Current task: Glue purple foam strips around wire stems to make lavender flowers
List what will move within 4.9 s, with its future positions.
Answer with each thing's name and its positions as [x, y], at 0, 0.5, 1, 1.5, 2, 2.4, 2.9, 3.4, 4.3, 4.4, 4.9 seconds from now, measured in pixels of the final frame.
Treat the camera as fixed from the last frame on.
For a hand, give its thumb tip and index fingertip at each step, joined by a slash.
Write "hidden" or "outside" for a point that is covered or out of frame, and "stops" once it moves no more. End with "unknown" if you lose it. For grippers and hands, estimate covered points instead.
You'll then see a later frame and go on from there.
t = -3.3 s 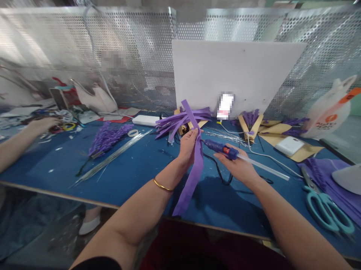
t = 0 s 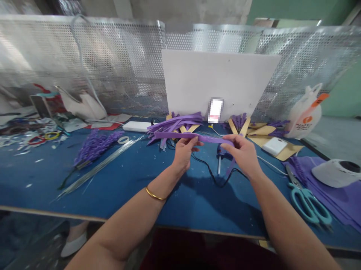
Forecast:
purple foam strip: [208, 140] [207, 141] [210, 143] [211, 149] [212, 150] stops
left hand: [199, 138]/[197, 137] [201, 140]/[200, 140] [210, 146]/[208, 153] [207, 150]/[209, 150] [210, 151]/[212, 151] [209, 150]/[211, 151] [209, 151]/[210, 152] [210, 152]/[211, 153] [202, 140]/[199, 147] [197, 137]/[195, 148] [212, 151]/[212, 152]
right hand: [221, 145]/[222, 141] [216, 152]/[220, 147] [221, 146]/[223, 148] [218, 149]/[220, 151] [216, 151]/[217, 153] [215, 153]/[216, 154] stops

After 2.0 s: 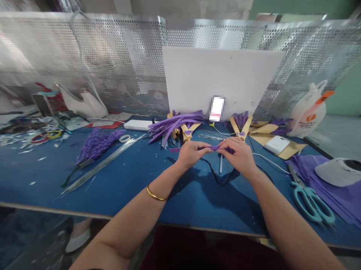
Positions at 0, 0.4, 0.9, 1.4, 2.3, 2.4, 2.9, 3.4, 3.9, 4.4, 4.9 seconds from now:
left hand: [212, 149]/[214, 149] [211, 149]/[213, 150] [211, 149]/[212, 150] [212, 151]/[213, 151] [204, 138]/[201, 145] [199, 135]/[197, 146] [214, 149]/[214, 150] [213, 149]/[212, 150] [213, 150]/[214, 152] [211, 149]/[210, 153] [209, 149]/[208, 152]
right hand: [218, 149]/[219, 152] [217, 151]/[218, 152] [217, 151]/[217, 153] [216, 152]/[216, 154] [218, 151]/[218, 153] [218, 151]/[219, 153] [216, 152]/[217, 154] [217, 151]/[218, 153] [216, 152]/[217, 154] [220, 149]/[221, 152] [226, 145]/[228, 148]

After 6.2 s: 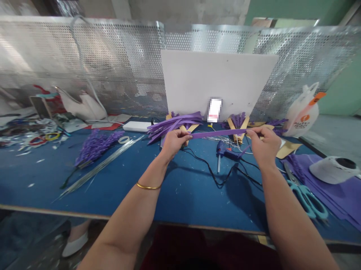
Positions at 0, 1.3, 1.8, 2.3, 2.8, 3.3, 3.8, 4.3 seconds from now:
purple foam strip: [208, 134] [194, 138] [195, 146] [193, 147] [190, 148] [188, 148] stops
blue hot glue gun: [223, 150] [223, 150] [223, 150] [223, 148] [224, 140] [208, 147] stops
right hand: [248, 131]/[248, 133] [205, 156]/[203, 151] [201, 161]/[198, 157] [230, 150]/[227, 144] [228, 149]/[226, 141] [208, 154]/[209, 156] stops

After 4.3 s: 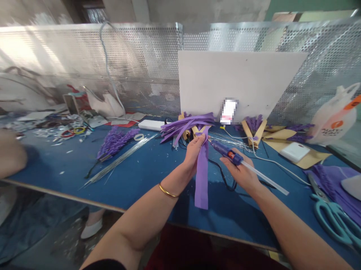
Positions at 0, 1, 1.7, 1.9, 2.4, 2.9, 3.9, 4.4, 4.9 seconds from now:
blue hot glue gun: [227, 152] [228, 153] [227, 154] [227, 155] [226, 156] [224, 157] [222, 160] [223, 161] [226, 159]
left hand: [208, 133]/[210, 138] [206, 133]/[209, 137] [205, 132]/[207, 135] [204, 131]/[207, 135] [203, 131]/[206, 134] [201, 130]/[204, 133] [199, 130]/[202, 132] stops
right hand: [221, 159]/[226, 160] [221, 159]/[226, 160] [220, 160]/[227, 162] [220, 161]/[227, 163] [219, 162]/[228, 164] [217, 164]/[228, 165] [217, 166]/[228, 168] [218, 168]/[228, 169] [220, 165]/[230, 167]

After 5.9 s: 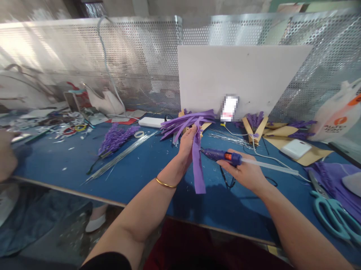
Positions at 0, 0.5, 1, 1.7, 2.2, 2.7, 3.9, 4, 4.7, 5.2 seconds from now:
purple foam strip: [196, 146] [196, 146] [195, 144] [214, 133] [212, 133] [212, 138] [218, 148] stops
blue hot glue gun: [224, 156] [223, 158] [235, 153] [237, 154] stops
left hand: [197, 125]/[201, 128] [197, 125]/[201, 127] [197, 125]/[200, 127] [210, 131]/[207, 129] [212, 134]/[209, 132] [214, 140]/[211, 136] [222, 151]/[221, 153] stops
right hand: [219, 162]/[228, 165] [218, 165]/[229, 167] [229, 158]/[233, 162] [241, 151]/[236, 145] [298, 131]/[287, 131] [236, 146]/[242, 146] [239, 145]/[244, 148] [239, 146]/[243, 148] [234, 149]/[238, 152] [234, 151]/[237, 152]

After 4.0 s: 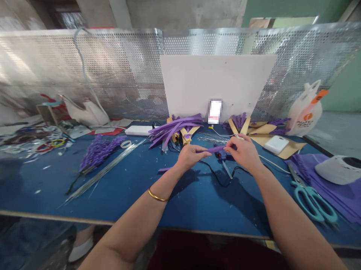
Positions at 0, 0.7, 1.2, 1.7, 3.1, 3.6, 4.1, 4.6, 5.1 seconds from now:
purple foam strip: [205, 151] [206, 153] [206, 153] [207, 154] [211, 157] [209, 155] [209, 154] stops
right hand: [224, 147]/[229, 149] [220, 150]/[224, 153] [220, 152]/[223, 153] [220, 153]/[223, 155] [216, 157]/[218, 159] [217, 155]/[220, 158] [224, 149]/[225, 153] [228, 146]/[231, 149] [233, 144]/[235, 147]

